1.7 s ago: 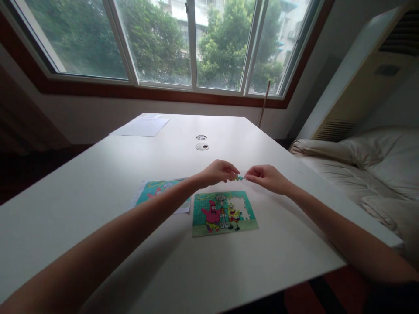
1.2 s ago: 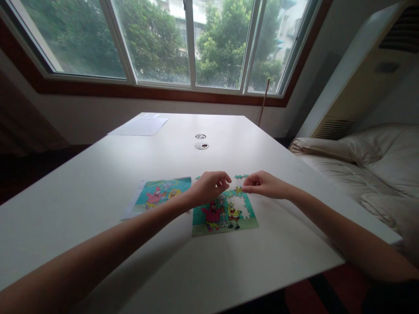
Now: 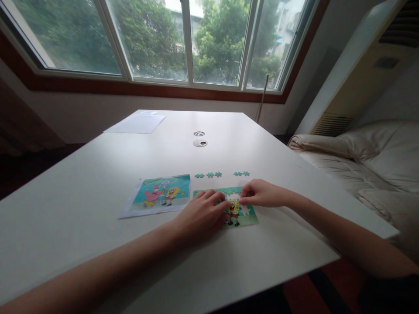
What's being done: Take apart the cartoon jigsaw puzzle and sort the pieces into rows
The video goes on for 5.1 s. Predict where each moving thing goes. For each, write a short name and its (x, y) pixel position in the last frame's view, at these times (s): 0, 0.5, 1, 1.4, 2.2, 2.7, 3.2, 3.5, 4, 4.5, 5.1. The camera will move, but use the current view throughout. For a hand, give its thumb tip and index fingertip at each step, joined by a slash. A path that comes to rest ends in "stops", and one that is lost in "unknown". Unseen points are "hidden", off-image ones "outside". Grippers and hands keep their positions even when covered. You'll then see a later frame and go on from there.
left hand: (228, 214)/(234, 207) (227, 215)/(236, 206) (227, 216)/(236, 206) (222, 216)/(231, 200) (207, 227)/(216, 204) (158, 194)/(167, 178) (156, 193)/(167, 176) (169, 194)/(177, 176) (217, 225)/(225, 203) (222, 220)/(226, 204) (223, 220)/(226, 203)
right hand: (241, 203)/(246, 207) (240, 203)/(248, 204) (240, 203)/(249, 202) (246, 199)/(246, 192) (252, 218)/(240, 190) (252, 219)/(240, 191) (251, 219)/(239, 192) (254, 220)/(239, 190) (256, 222)/(241, 189) (252, 175)/(244, 169) (243, 179)/(236, 175)

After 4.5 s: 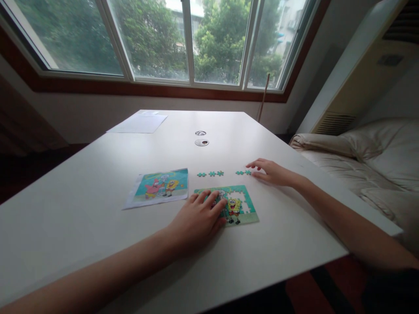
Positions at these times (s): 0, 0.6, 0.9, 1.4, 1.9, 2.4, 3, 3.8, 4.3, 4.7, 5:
green jigsaw piece: (220, 174) (220, 174) (220, 174) (219, 173) (226, 177) (245, 200) (245, 207) (248, 208) stops
left hand: (224, 218)/(228, 202) (225, 218)/(228, 202) (225, 217)/(228, 201) (224, 219)/(228, 201) (224, 218)/(227, 201) (239, 239)/(242, 217) (239, 240)/(242, 217) (244, 233)/(245, 212) (244, 233)/(245, 212) (246, 237)/(246, 211) (246, 237)/(246, 212)
right hand: (253, 174)/(246, 168) (244, 177)/(237, 173) (243, 175)/(234, 169) (220, 173)/(218, 171) (229, 178)/(228, 175) (249, 204)/(246, 202) (247, 210)/(244, 209) (248, 208)/(250, 205) (248, 206)/(247, 201) (248, 207)/(246, 201) (250, 183)/(245, 181)

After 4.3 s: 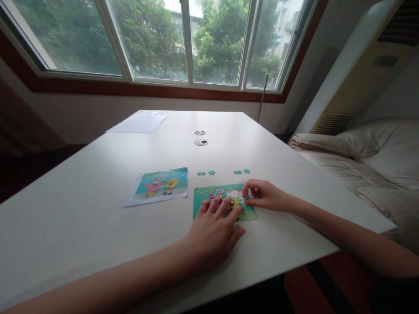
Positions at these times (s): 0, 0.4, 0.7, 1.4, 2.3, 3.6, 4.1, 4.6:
green jigsaw piece: (238, 172) (238, 172) (238, 172) (237, 171) (241, 194) (243, 198) stops
left hand: (242, 228)/(243, 209) (244, 233)/(244, 208) (244, 232)/(244, 208) (252, 247)/(255, 223) (251, 247)/(253, 220) (252, 246)/(254, 221) (251, 247)/(254, 221) (235, 233)/(237, 211)
right hand: (247, 203)/(246, 198) (247, 204)/(244, 198) (248, 181)/(243, 179) (239, 176)/(238, 172) (243, 198)/(240, 196) (245, 200)/(244, 199) (246, 201)/(245, 201) (252, 177)/(246, 176)

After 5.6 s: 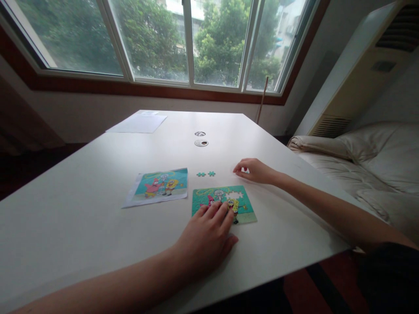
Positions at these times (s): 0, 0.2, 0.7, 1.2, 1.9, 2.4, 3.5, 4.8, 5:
green jigsaw piece: (201, 174) (201, 174) (200, 175) (225, 174) (233, 191) (232, 192) (233, 192) hidden hidden
green jigsaw piece: (247, 173) (247, 173) (247, 173) (247, 173) (247, 173) (247, 173) (247, 174) (229, 193) (229, 195)
right hand: (239, 173)/(234, 174) (220, 171)/(215, 172) (201, 180)/(200, 175) (225, 175)/(223, 174) (234, 193)/(234, 190) (234, 194)/(234, 189) (248, 177)/(249, 174) (230, 195)/(230, 194) (231, 196)/(230, 196)

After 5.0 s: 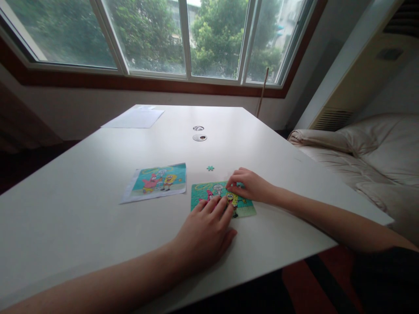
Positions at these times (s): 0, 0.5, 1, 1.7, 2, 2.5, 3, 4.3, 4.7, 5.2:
cartoon jigsaw puzzle board: (222, 201) (222, 201) (222, 201) (222, 201) (222, 201) (222, 201) (222, 201) (226, 197) (264, 174) (286, 167)
green jigsaw piece: (210, 168) (210, 168) (209, 168) (238, 181) (238, 187) (239, 189) hidden hidden hidden hidden
left hand: (234, 230)/(236, 207) (235, 231)/(236, 206) (235, 231)/(236, 206) (238, 223)/(242, 204) (238, 223)/(243, 204) (240, 225)/(244, 207) (225, 220)/(232, 198) (191, 237)/(208, 223) (256, 209)/(256, 192) (291, 195)/(282, 183)
right hand: (230, 190)/(229, 191) (236, 189)/(228, 191) (210, 171)/(212, 166) (239, 182)/(239, 180) (239, 188)/(239, 187) (239, 189)/(240, 182) (243, 188)/(240, 182) (259, 223)/(244, 201) (281, 184)/(276, 179) (299, 172)/(296, 170)

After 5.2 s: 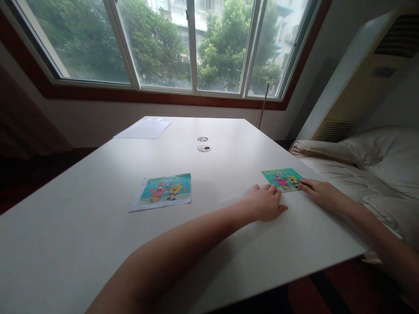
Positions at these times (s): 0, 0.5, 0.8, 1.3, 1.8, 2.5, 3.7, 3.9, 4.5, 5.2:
cartoon reference picture sheet: (163, 192) (163, 192) (165, 189) (191, 172) (251, 157) (264, 158) (273, 158) stops
left hand: (290, 208)/(282, 195) (206, 220)/(209, 201) (139, 225)/(147, 208) (179, 204)/(181, 189) (254, 171)/(249, 168) (267, 171)/(260, 164) unknown
right hand: (299, 185)/(296, 182) (288, 185)/(286, 177) (232, 217)/(219, 194) (207, 195)/(203, 179) (260, 162)/(261, 165) unknown

